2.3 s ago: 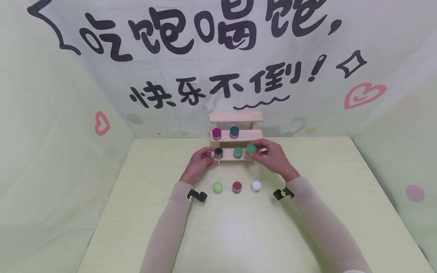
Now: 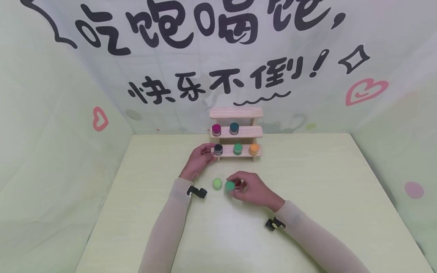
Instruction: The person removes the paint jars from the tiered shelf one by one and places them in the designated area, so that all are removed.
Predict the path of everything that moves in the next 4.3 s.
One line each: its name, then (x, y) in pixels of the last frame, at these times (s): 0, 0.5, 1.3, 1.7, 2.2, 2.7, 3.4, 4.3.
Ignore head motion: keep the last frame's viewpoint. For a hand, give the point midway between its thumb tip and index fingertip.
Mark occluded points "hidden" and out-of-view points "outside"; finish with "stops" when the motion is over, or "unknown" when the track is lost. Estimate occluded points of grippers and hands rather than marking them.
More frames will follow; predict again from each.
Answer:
teal-green paint jar: (230, 187) (224, 197) (218, 204) stops
right hand: (230, 190) (224, 200) (218, 207) (219, 205) (220, 197) (223, 190) (227, 181) (233, 162)

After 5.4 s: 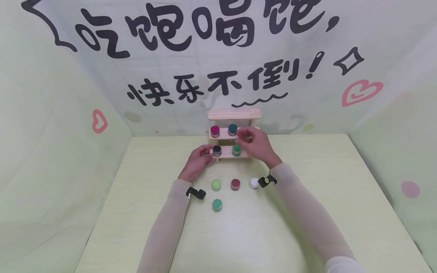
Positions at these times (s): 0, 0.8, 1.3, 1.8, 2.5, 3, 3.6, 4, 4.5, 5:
dark blue paint jar: (233, 130) (233, 129) (233, 130) (232, 131) (235, 143) (236, 151) (238, 164) (238, 171) (238, 182) (239, 190)
right hand: (237, 138) (234, 130) (232, 130) (232, 132) (234, 143) (236, 153) (238, 166) (238, 174) (239, 185) (239, 193)

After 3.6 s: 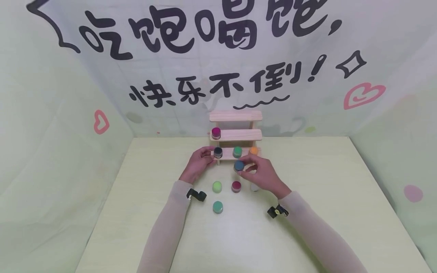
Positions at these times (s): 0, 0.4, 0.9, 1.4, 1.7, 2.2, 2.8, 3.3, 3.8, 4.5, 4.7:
dark blue paint jar: (239, 166) (240, 173) (239, 184) (240, 192) (240, 198) (239, 205) stops
right hand: (239, 168) (240, 176) (240, 187) (240, 195) (240, 201) (241, 210) (240, 211) (239, 208) (239, 191) (231, 169) (230, 162)

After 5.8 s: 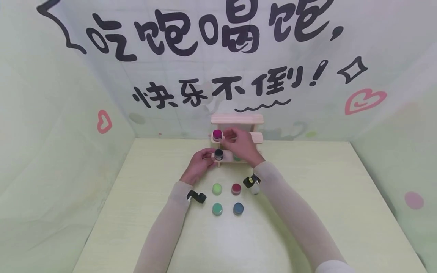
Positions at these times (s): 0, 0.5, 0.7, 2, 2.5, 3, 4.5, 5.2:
magenta paint jar: (217, 135) (217, 135) (218, 135) (228, 141) (235, 151) (243, 167) (256, 194) (256, 205)
right hand: (223, 137) (217, 134) (216, 134) (227, 142) (234, 152) (242, 169) (256, 196) (256, 209)

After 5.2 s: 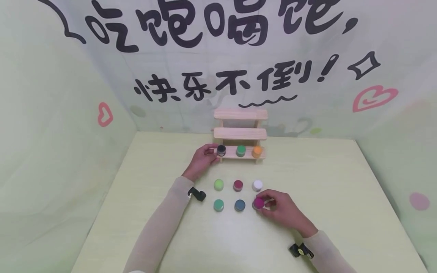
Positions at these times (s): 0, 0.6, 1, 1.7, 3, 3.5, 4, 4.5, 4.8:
right hand: (259, 207) (260, 207) (261, 201) (265, 183) (264, 153) (259, 153) (258, 153) (259, 155) (256, 158)

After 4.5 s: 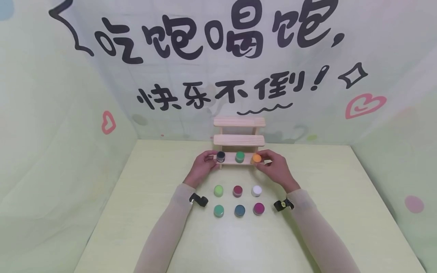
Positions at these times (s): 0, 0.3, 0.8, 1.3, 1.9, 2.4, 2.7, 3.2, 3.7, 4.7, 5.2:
orange paint jar: (257, 159) (254, 161) (243, 171) (232, 183) (222, 201) (222, 212) (222, 219) (220, 229) stops
right hand: (257, 160) (255, 162) (242, 173) (232, 185) (223, 203) (221, 216) (222, 224) (220, 233) (221, 233) (220, 234) (226, 218)

